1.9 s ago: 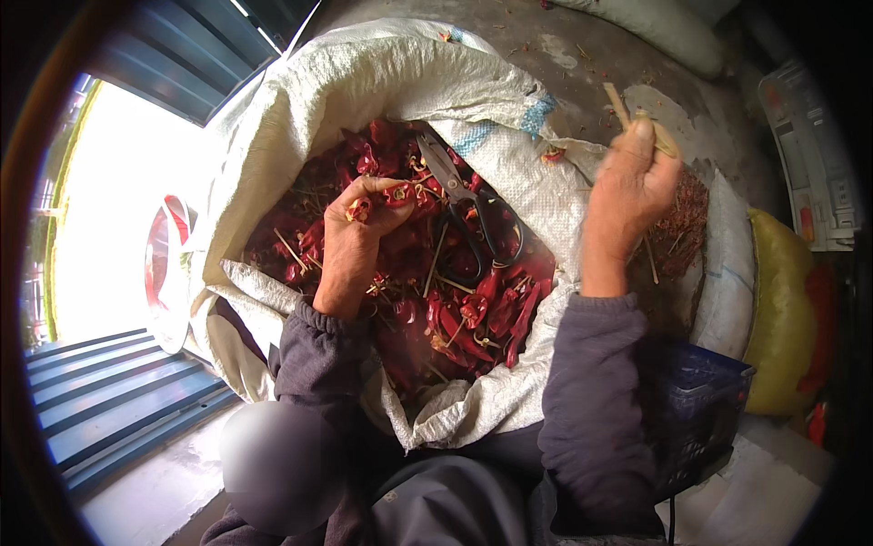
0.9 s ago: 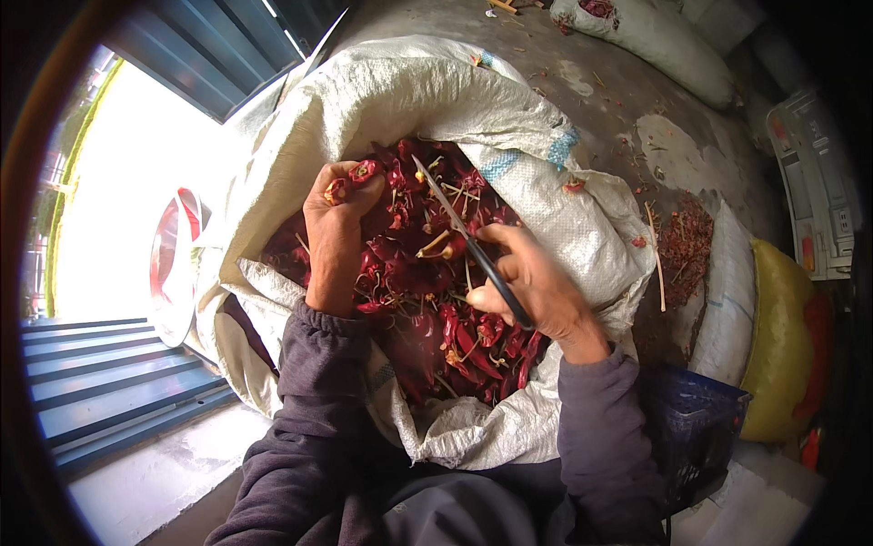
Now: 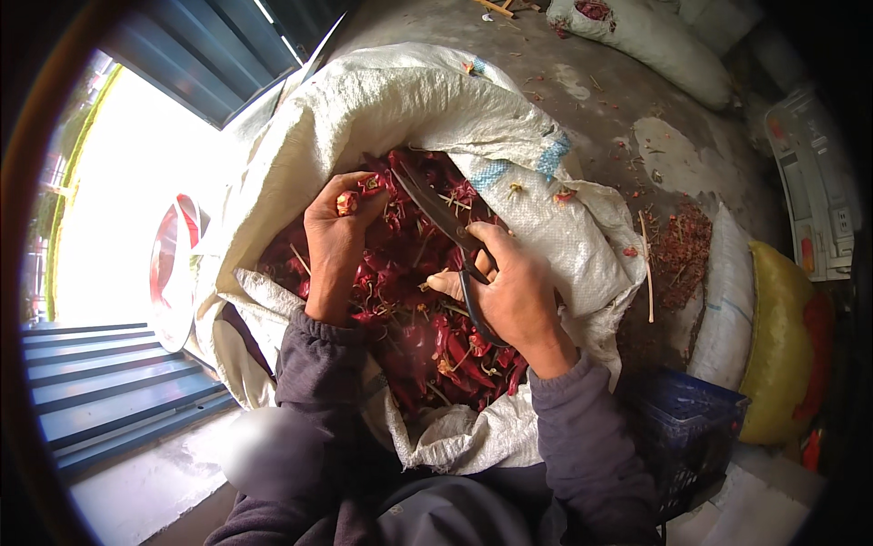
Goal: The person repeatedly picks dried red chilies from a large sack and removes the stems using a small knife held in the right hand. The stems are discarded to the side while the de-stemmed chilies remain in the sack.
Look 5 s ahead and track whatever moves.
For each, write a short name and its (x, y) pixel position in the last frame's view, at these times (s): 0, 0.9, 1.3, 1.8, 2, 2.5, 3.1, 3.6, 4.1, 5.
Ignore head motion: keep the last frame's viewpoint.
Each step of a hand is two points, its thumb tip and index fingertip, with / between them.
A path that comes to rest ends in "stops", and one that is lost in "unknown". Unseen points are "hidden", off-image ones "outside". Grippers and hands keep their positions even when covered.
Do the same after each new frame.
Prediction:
black-handled scissors: (461, 243) (459, 251) (461, 259) (451, 258) (444, 254) (492, 232) (466, 209) stops
small bunch of dried red chilies: (359, 194) (369, 209) (377, 221) (364, 211) (356, 207) (328, 194) (433, 251) (225, 329) hidden hidden
left hand: (383, 192)/(377, 177) (386, 204)/(383, 182) (382, 220)/(387, 195) (388, 217)/(395, 197) (389, 205)/(391, 190) (354, 192)/(353, 187) (443, 261)/(441, 242) (229, 314)/(225, 310) (211, 287)/(203, 276) (411, 230)/(403, 207)
right hand: (435, 284)/(468, 237) (451, 286)/(473, 236) (460, 294)/(474, 243) (434, 294)/(460, 237) (419, 290)/(448, 232) (496, 256)/(514, 223) (446, 227)/(460, 221) (495, 208)/(484, 236) (495, 204)/(487, 227) (432, 228)/(456, 234)

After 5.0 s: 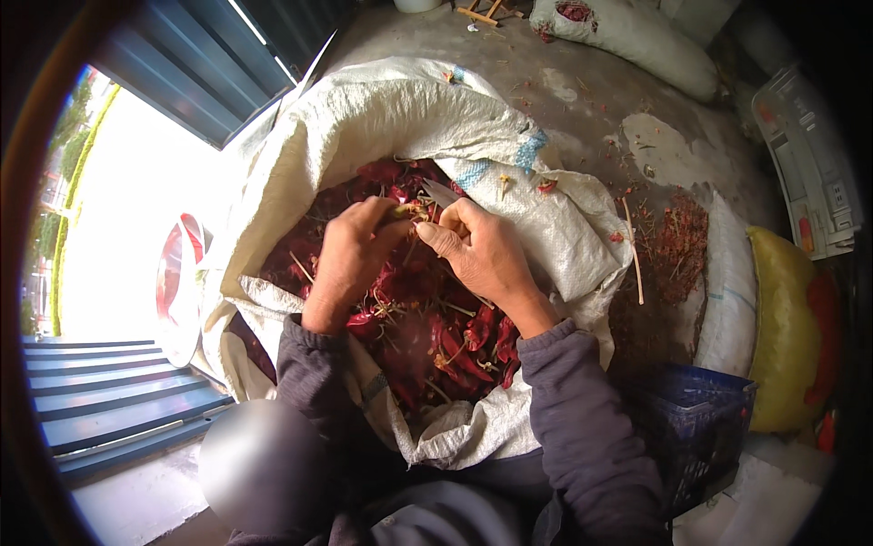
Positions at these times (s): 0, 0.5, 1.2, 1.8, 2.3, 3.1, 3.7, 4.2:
handful of dried red chilies: (398, 214) (421, 242) (426, 219) (381, 201) (349, 188) (410, 213) (324, 195) (431, 238)
left hand: (404, 231)/(395, 210) (433, 265)/(421, 260) (437, 230)/(435, 232) (382, 177)/(371, 164) (374, 197)/(379, 187) (397, 207)/(401, 185) (344, 189)/(342, 181) (419, 256)/(427, 224)
right hand: (422, 227)/(446, 233) (439, 244)/(464, 259) (454, 209)/(455, 240) (488, 198)/(488, 200) (439, 227)/(434, 230) (422, 232)/(428, 227) (414, 264)/(435, 263) (442, 226)/(441, 244)

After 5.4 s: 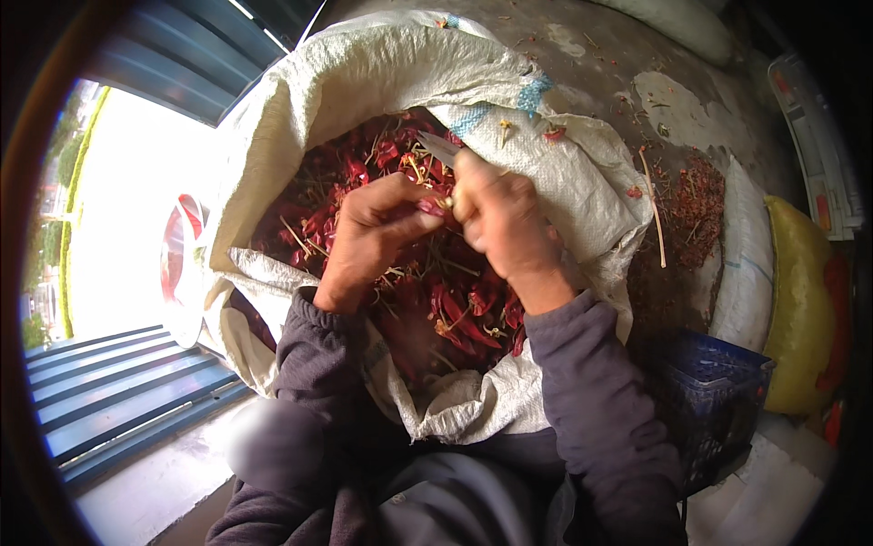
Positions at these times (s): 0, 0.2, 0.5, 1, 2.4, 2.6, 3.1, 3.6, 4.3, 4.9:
black-handled scissors: (447, 153) (447, 153) (447, 153) (476, 174) (440, 204) (439, 207) (440, 211) (438, 213) (405, 211) (466, 171)
handful of dried red chilies: (428, 206) (417, 194) (402, 176) (388, 158) (353, 151) (356, 151) (359, 162) (366, 164) (342, 143) (368, 157)
left hand: (438, 226)/(437, 210) (430, 211)/(429, 194) (414, 183)/(411, 168) (394, 167)/(393, 148) (364, 157)/(356, 142) (367, 160)/(361, 140) (370, 168)/(362, 142) (368, 166)/(369, 142) (356, 143)/(352, 132) (382, 167)/(377, 154)
right hand: (464, 155)/(461, 203) (521, 109)/(495, 147) (607, 108)/(570, 100) (498, 197)/(499, 182) (426, 246)/(453, 189) (428, 250)/(452, 194) (420, 256)/(453, 202) (408, 256)/(448, 224) (376, 248)/(409, 196) (485, 197)/(488, 160)

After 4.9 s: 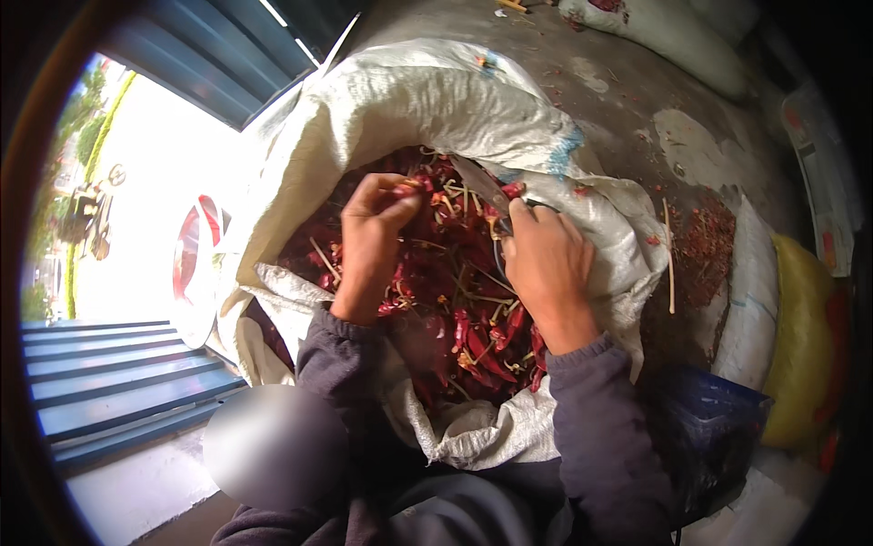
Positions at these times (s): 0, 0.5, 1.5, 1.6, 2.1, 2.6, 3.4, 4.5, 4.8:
handful of dried red chilies: (408, 188) (469, 234) (463, 224) (458, 221) (377, 201) (386, 200) (390, 178) (445, 221) (401, 178)
left hand: (420, 199)/(416, 186) (486, 253)/(491, 241) (464, 233)/(465, 220) (458, 229)/(457, 217) (376, 205)/(388, 188) (382, 206)/(392, 194) (398, 187)/(411, 191) (452, 237)/(444, 222) (418, 190)/(423, 184)
right hand: (514, 237)/(520, 202) (484, 242)/(505, 251) (493, 226)/(480, 217) (502, 217)/(488, 205) (586, 183)/(564, 192) (546, 190)/(532, 203) (460, 234)/(476, 239) (471, 241)/(482, 237) (468, 210)/(473, 210)

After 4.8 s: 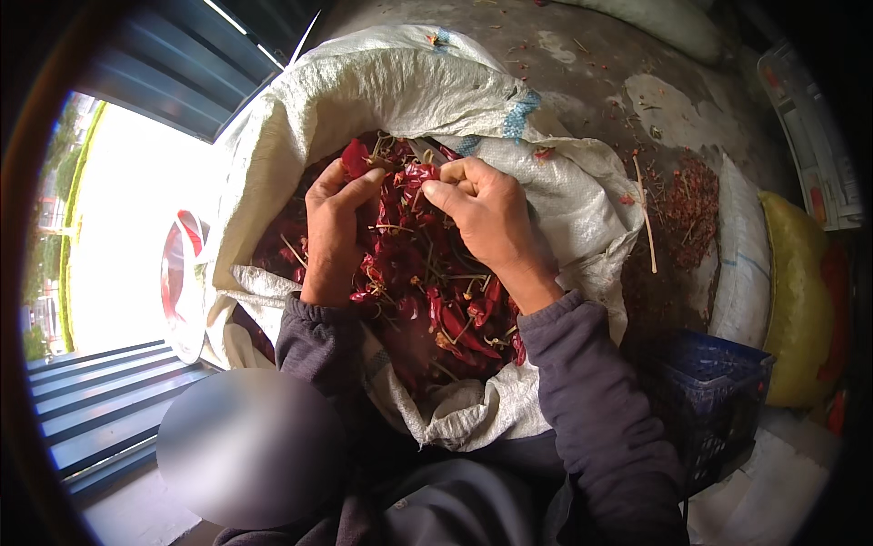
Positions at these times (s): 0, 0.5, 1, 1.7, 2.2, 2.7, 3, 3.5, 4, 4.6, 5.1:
handful of dried red chilies: (360, 161) (371, 176) (425, 181) (409, 180) (403, 183) (385, 184) (363, 184) (236, 314) hidden hidden hidden
dried red chili: hidden hidden hidden hidden hidden hidden hidden hidden hidden (368, 224) (439, 175)
left hand: (378, 171)/(383, 165) (395, 173)/(397, 168) (441, 192)/(439, 178) (428, 178)/(431, 173) (413, 176)/(427, 181) (395, 160)/(401, 169) (365, 164)/(376, 170) (222, 296)/(231, 287) (231, 341)/(226, 342) (368, 242)/(362, 223) (435, 171)/(430, 151)
right hand: (431, 185)/(437, 185) (412, 203)/(426, 200) (447, 201)/(461, 207) (421, 201)/(440, 213) (427, 190)/(439, 213) (394, 284)/(395, 281) (594, 125)/(557, 126) (475, 178)/(484, 176) (465, 182)/(473, 183) (435, 202)/(455, 209) (447, 195)/(464, 202)

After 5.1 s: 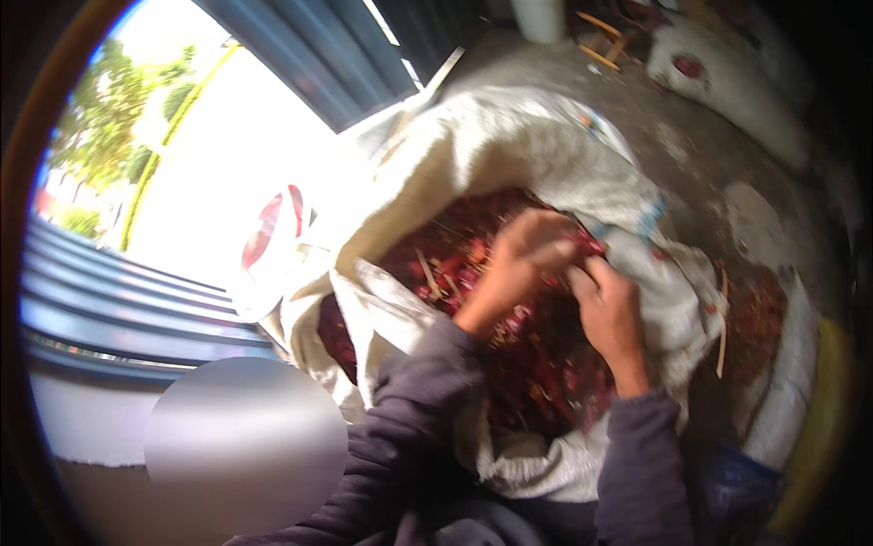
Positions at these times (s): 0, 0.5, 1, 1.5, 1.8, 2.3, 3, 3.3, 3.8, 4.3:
dried red chili: (570, 248) (578, 267) (579, 275) (584, 277) (567, 264) (564, 260) (564, 259) (567, 272) (557, 268) hidden
left hand: (570, 244)/(568, 225) (579, 288)/(588, 255) (580, 293)/(580, 276) (584, 289)/(582, 287) (566, 272)/(571, 284) (558, 262)/(568, 270) (561, 261)/(569, 266) (559, 267)/(571, 263) (551, 262)/(561, 251) (480, 267)/(470, 243)
right hand: (574, 268)/(583, 277) (573, 276)/(583, 283) (588, 275)/(596, 278) (601, 268)/(591, 283) (591, 251)/(574, 267) (583, 244)/(573, 263) (586, 243)/(573, 259) (664, 221)/(654, 236) (629, 254)/(643, 249) (583, 282)/(593, 283)

